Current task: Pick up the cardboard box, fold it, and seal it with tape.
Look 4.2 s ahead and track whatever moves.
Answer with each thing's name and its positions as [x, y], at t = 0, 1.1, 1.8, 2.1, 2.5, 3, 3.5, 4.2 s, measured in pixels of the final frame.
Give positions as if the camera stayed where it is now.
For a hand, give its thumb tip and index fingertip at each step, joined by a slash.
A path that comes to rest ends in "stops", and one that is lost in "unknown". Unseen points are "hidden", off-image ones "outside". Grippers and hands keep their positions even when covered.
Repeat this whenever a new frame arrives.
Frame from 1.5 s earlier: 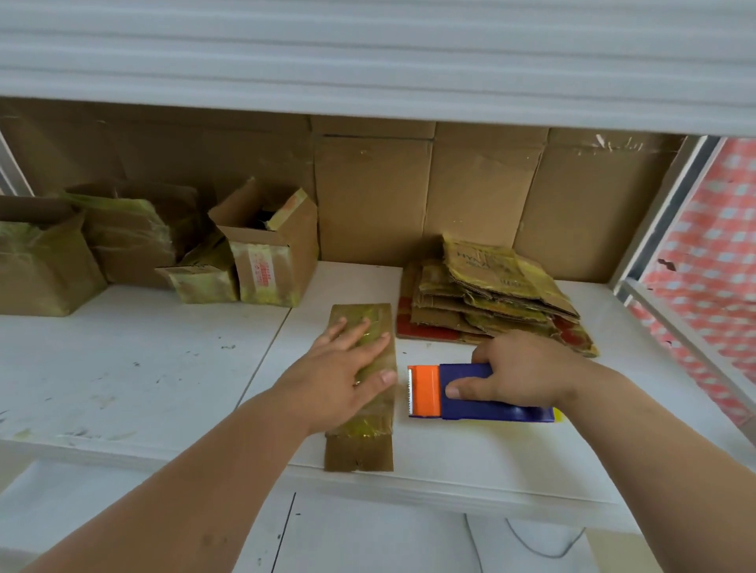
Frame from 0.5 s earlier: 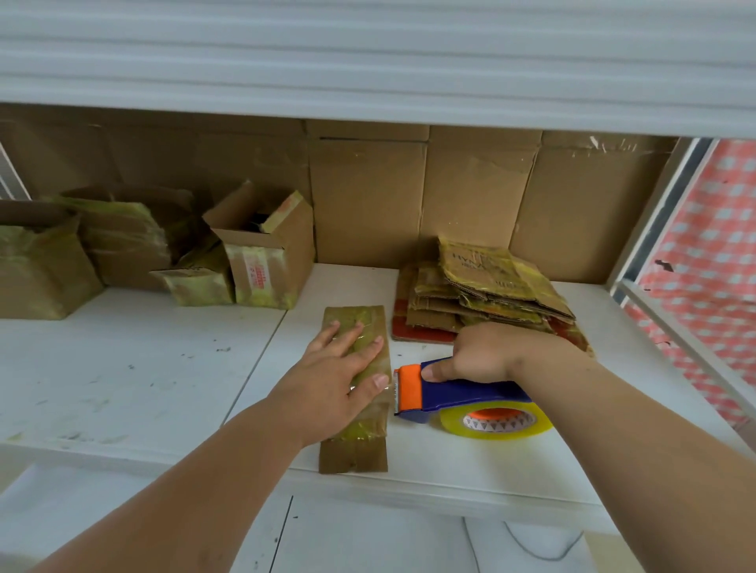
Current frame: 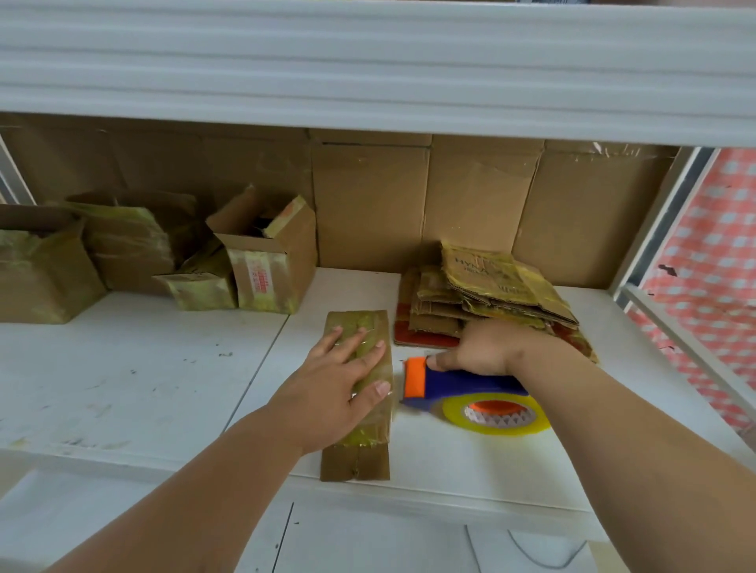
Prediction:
left hand: [385, 378]/[386, 336] [295, 337]/[335, 341] [320, 419]/[321, 390] [333, 414]/[321, 391] [312, 405]/[320, 392] [345, 398]/[320, 365] [340, 402]/[340, 353] [335, 390]/[304, 338]
right hand: [425, 357]/[461, 366] [380, 367]/[379, 355] [399, 408]/[383, 385] [382, 404]/[379, 381] [402, 402]/[375, 390] [378, 396]/[377, 377] [388, 395]/[383, 354] [380, 390]/[381, 351]

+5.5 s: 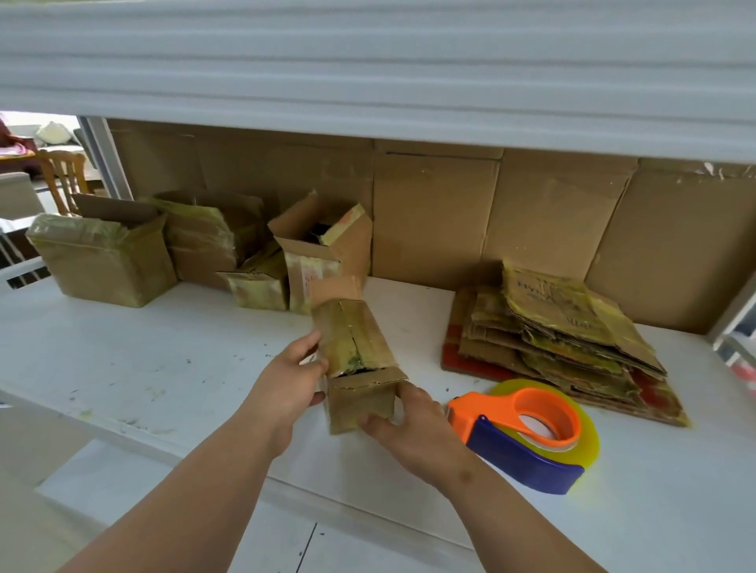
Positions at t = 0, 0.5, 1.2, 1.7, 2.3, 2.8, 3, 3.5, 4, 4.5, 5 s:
small narrow cardboard box: [354, 360] [353, 320] [353, 261] [388, 270] stops
cardboard box with white 060 label: [575, 315] [575, 315] [575, 315] [575, 315] [567, 309] [570, 301] [561, 297] [559, 315] [547, 294] [426, 297] [359, 309]
left hand: [321, 354]/[321, 324] [327, 316]/[334, 303] [346, 285]/[346, 263] [398, 321]/[399, 310] [465, 334]/[465, 322] [475, 320]/[473, 310] [483, 316]/[473, 292] [521, 328]/[521, 309] [505, 280]/[502, 258] [375, 265]/[358, 261] [262, 244]/[258, 227]
right hand: [362, 408]/[376, 379] [373, 346]/[381, 330] [366, 318]/[383, 281] [466, 334]/[458, 325] [575, 373]/[558, 345] [576, 359]/[577, 311] [581, 369]/[574, 322] [595, 398]/[579, 360] [632, 352]/[676, 322] [518, 304]/[533, 304] [447, 285]/[446, 316]

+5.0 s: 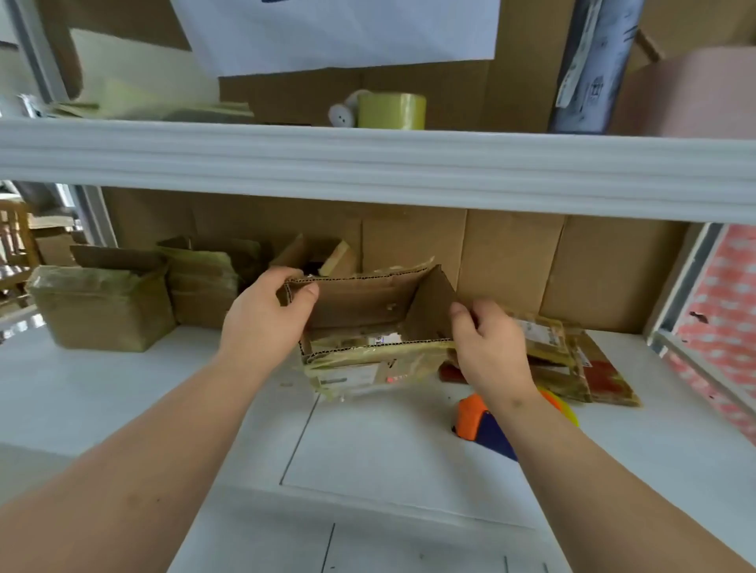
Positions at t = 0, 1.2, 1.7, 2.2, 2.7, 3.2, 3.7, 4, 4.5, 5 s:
cardboard box with white 060 label: [374, 331] [370, 383] [371, 403] [370, 410] [393, 407] stops
left hand: [311, 280]/[300, 267] [320, 339]/[321, 328] [324, 363]/[313, 294] [317, 362]/[320, 359] [337, 357]/[347, 351] [342, 353]/[347, 356] [341, 352]/[345, 352] [327, 359]/[331, 353] [322, 348]/[332, 357] [313, 371]/[326, 356]
right hand: [458, 302]/[459, 326] [428, 345]/[429, 336] [415, 362]/[445, 294] [421, 360]/[419, 374] [444, 352]/[439, 358] [448, 362]/[447, 364] [448, 355]/[450, 371] [457, 354]/[449, 370] [466, 357]/[461, 359] [495, 415]/[496, 405]

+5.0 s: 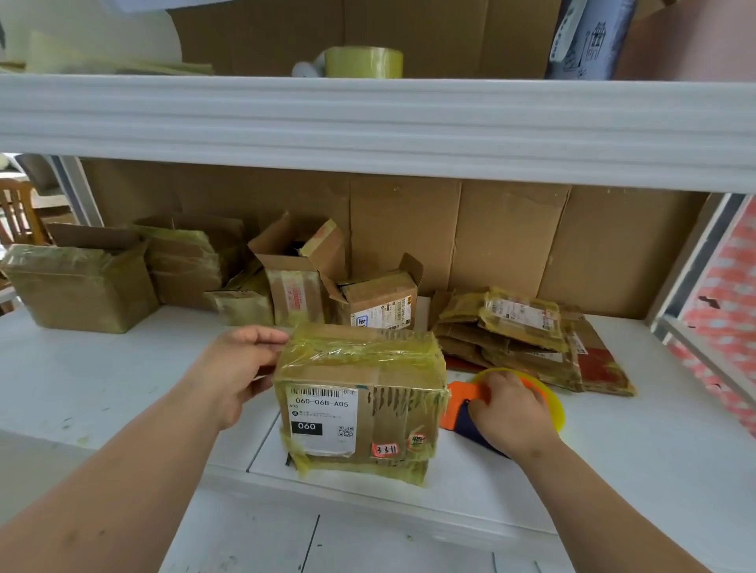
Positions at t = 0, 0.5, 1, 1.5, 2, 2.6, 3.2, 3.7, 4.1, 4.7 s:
orange and blue tape dispenser: [501, 410] [498, 408] [534, 355] [462, 365] [437, 360] [392, 314] [487, 323] [477, 324] [492, 337] [492, 342]
left hand: [280, 357]/[293, 342] [289, 328]/[298, 326] [330, 282]/[342, 272] [412, 294]/[437, 291] [370, 280]/[391, 301] [331, 254]/[343, 262] [253, 261]/[261, 266] [255, 227]/[262, 233] [252, 295]/[255, 300] [267, 339]/[267, 346]
right hand: [475, 405]/[477, 394] [485, 425]/[494, 418] [527, 367]/[534, 356] [476, 406]/[491, 382] [463, 376]/[464, 356] [394, 317]/[425, 305] [474, 308]/[502, 322] [464, 322]/[483, 317] [475, 322]/[496, 330] [470, 325]/[500, 340]

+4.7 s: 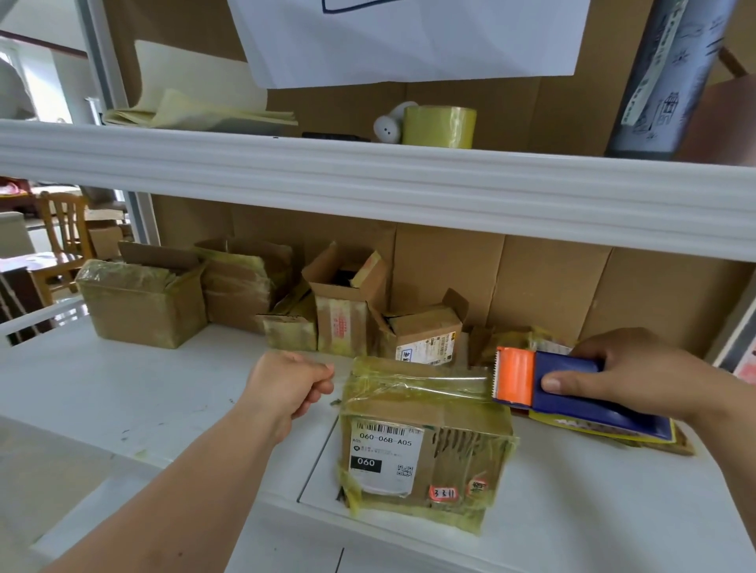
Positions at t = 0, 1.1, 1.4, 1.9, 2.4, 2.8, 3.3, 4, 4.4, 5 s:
orange and blue tape dispenser: [573, 393] [576, 409] [588, 416] [646, 435] [622, 442] [601, 452] [596, 448] [561, 475] [573, 471] [573, 471]
left hand: [329, 369]/[328, 376] [454, 399]/[415, 341] [455, 407]/[418, 347] [464, 413]/[417, 346] [465, 421]/[437, 354] [458, 421]/[439, 360] [462, 422]/[439, 362] [458, 417]/[427, 355] [455, 416]/[426, 354] [360, 369]/[382, 386]
right hand: [546, 374]/[570, 390] [549, 391]/[579, 409] [554, 389]/[572, 405] [621, 411]/[620, 425] [571, 428]/[610, 434] [532, 413]/[572, 425] [528, 451]/[564, 429] [527, 424]/[533, 395] [494, 404]/[500, 367] [500, 393]/[455, 393]

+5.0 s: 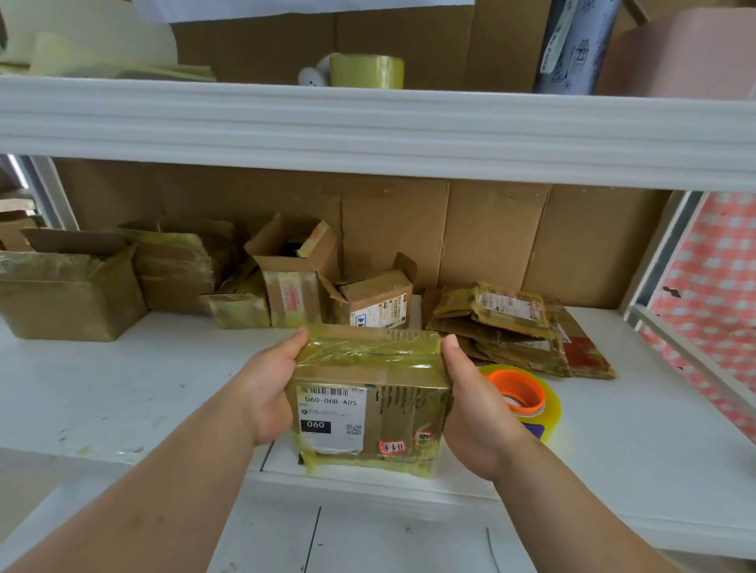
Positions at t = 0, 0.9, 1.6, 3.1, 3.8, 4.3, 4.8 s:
orange and blue tape dispenser: [515, 405] [515, 405] [515, 405] [515, 405] [492, 401] [468, 369] [471, 384]
cardboard box with white 060 label: [371, 398] [363, 390] [365, 392] [355, 392] [367, 383] [369, 391] [369, 391]
left hand: [309, 334]/[333, 349] [316, 326]/[315, 318] [350, 321]/[352, 300] [363, 403]/[358, 336] [349, 358]/[348, 328] [376, 313]/[384, 297] [403, 338]/[420, 347]
right hand: [444, 341]/[404, 347] [414, 353]/[430, 359] [392, 374]/[392, 334] [375, 398]/[369, 359] [487, 422]/[495, 407] [472, 397]/[482, 367] [484, 413]/[477, 374]

